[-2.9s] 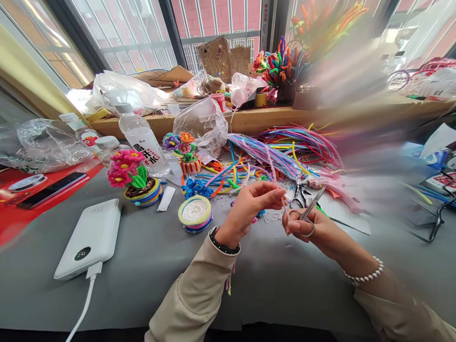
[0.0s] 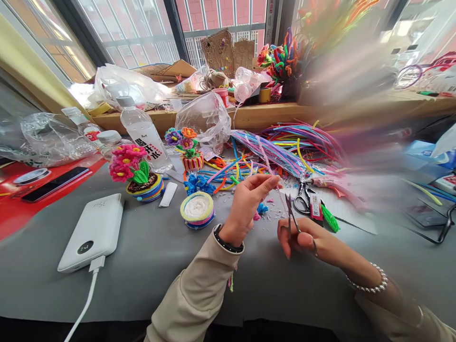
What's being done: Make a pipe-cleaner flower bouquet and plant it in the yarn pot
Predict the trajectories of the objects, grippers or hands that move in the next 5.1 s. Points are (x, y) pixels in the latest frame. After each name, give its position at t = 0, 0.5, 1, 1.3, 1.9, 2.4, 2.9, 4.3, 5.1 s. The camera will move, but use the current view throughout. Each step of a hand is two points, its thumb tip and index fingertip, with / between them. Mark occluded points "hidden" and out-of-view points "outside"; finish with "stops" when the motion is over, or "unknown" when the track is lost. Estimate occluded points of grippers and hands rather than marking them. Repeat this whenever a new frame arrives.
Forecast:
light pink pipe cleaner: (274, 180) (276, 180) (271, 175) (271, 175) (273, 172) (279, 179) (283, 181) (279, 183) (299, 206)
small silver scissors: (291, 218) (291, 225) (290, 220) (288, 222) (294, 212) (316, 213) (291, 222) (296, 222) (306, 229)
left hand: (279, 177)/(278, 182) (284, 181)/(282, 187) (278, 178)/(279, 181) (278, 178)/(278, 179) (277, 178)/(281, 176) (282, 181)/(286, 179) (286, 186)/(291, 184) (283, 183)/(287, 183) (306, 209)/(305, 218)
right hand: (304, 237)/(290, 260) (313, 250)/(300, 270) (312, 243)/(296, 264) (304, 244)/(299, 264) (304, 232)/(286, 250) (294, 224)/(290, 233) (303, 248)/(287, 260) (295, 240)/(307, 258) (303, 250)/(299, 267)

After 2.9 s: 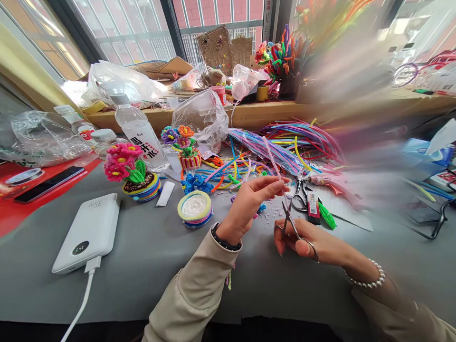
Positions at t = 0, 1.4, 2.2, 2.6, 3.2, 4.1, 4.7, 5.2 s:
light pink pipe cleaner: (280, 180) (276, 181) (296, 204) (293, 203) (289, 198) (290, 193) (293, 197) (292, 199)
small silver scissors: (289, 219) (293, 220) (303, 227) (300, 230) (297, 209) (296, 215) stops
left hand: (283, 184)/(289, 183) (280, 181)/(284, 181) (303, 207)/(302, 216) (300, 206)/(297, 217) (295, 195)/(289, 210) (297, 198)/(289, 212) (300, 198)/(287, 210) (303, 203)/(288, 212)
right hand: (300, 246)/(284, 257) (292, 238)/(304, 255) (300, 248)/(296, 264) (302, 249)/(299, 261) (315, 234)/(287, 243) (299, 226)/(302, 241) (315, 229)/(288, 243) (311, 229)/(296, 243)

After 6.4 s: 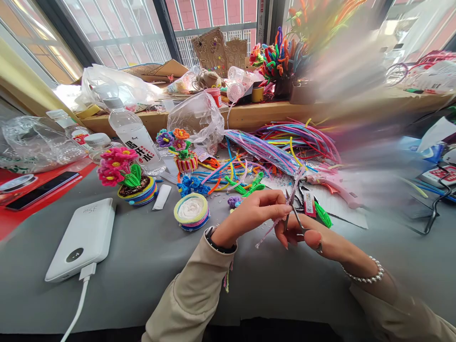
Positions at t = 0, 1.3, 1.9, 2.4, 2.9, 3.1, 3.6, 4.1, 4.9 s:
light pink pipe cleaner: (286, 207) (286, 210) (284, 208) (285, 210) (286, 210) (287, 208) (293, 217) (285, 207) (284, 211)
small silver scissors: (294, 213) (295, 212) (294, 210) (297, 209) (300, 206) (308, 197) (324, 197) (315, 195) (297, 208)
left hand: (294, 209)/(279, 217) (295, 209)/(278, 217) (293, 207)/(278, 216) (293, 211)/(278, 218) (294, 210)/(278, 219) (294, 212)/(279, 219) (300, 226)/(286, 233) (297, 206)/(290, 214) (299, 213)/(286, 218)
right hand: (317, 235)/(289, 249) (314, 229)/(291, 247) (294, 222)/(305, 238) (313, 227)/(290, 243) (298, 216)/(310, 237) (305, 202)/(294, 227) (301, 197)/(297, 205) (311, 196)/(287, 210) (297, 221)/(300, 245)

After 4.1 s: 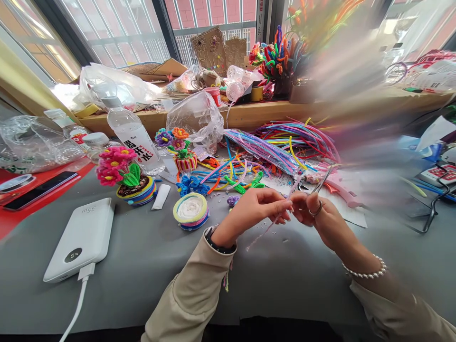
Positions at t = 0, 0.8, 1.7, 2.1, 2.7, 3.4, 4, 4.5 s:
small silver scissors: (315, 195) (297, 207) (294, 211) (293, 213) (294, 212) (293, 215) (299, 212) (297, 212)
left hand: (297, 205)/(289, 213) (299, 212)/(286, 218) (298, 210)/(281, 213) (295, 206)/(278, 210) (295, 209)/(278, 209) (298, 211)/(278, 208) (300, 215)/(280, 213) (299, 215)/(279, 213)
right hand: (310, 195)/(286, 210) (296, 220)/(300, 245) (304, 230)/(297, 246) (286, 226)/(304, 239) (302, 232)/(297, 242) (286, 223)/(303, 246) (300, 228)/(293, 241) (290, 225)/(302, 246)

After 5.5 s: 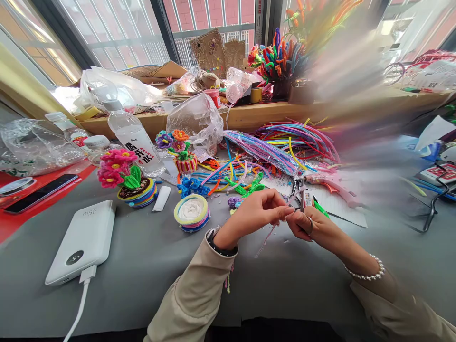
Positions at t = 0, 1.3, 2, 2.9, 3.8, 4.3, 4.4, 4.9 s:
light pink pipe cleaner: (285, 208) (280, 207) (275, 212) (275, 210) (284, 206) (284, 209) stops
small silver scissors: (302, 209) (297, 200) (294, 202) (293, 201) (297, 202) (298, 199) (298, 200) (295, 204)
left hand: (299, 211)/(283, 214) (294, 203)/(284, 213) (293, 203)/(279, 213) (292, 203)/(280, 214) (293, 201)/(292, 209) (295, 205)/(293, 212) stops
right hand: (288, 213)/(307, 242) (305, 222)/(285, 226) (291, 215)/(296, 229) (289, 213)/(293, 223) (311, 215)/(286, 233) (308, 214)/(295, 235) (304, 214)/(296, 234) (304, 217)/(298, 235)

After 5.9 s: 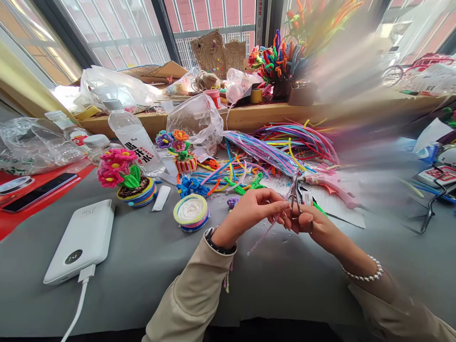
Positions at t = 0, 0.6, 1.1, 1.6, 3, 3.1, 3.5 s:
small silver scissors: (296, 199) (297, 197) (297, 197) (296, 197) (292, 205) stops
left hand: (294, 207)/(286, 212) (293, 205)/(289, 211) (294, 205)/(287, 211) (294, 206)/(291, 209) (291, 201)/(285, 209) (292, 201)/(285, 209) (289, 199)/(282, 206)
right hand: (310, 217)/(291, 231) (312, 214)/(285, 228) (314, 213)/(281, 229) (303, 208)/(294, 231) (298, 221)/(291, 234) (298, 221)/(292, 233) (288, 218)/(299, 233)

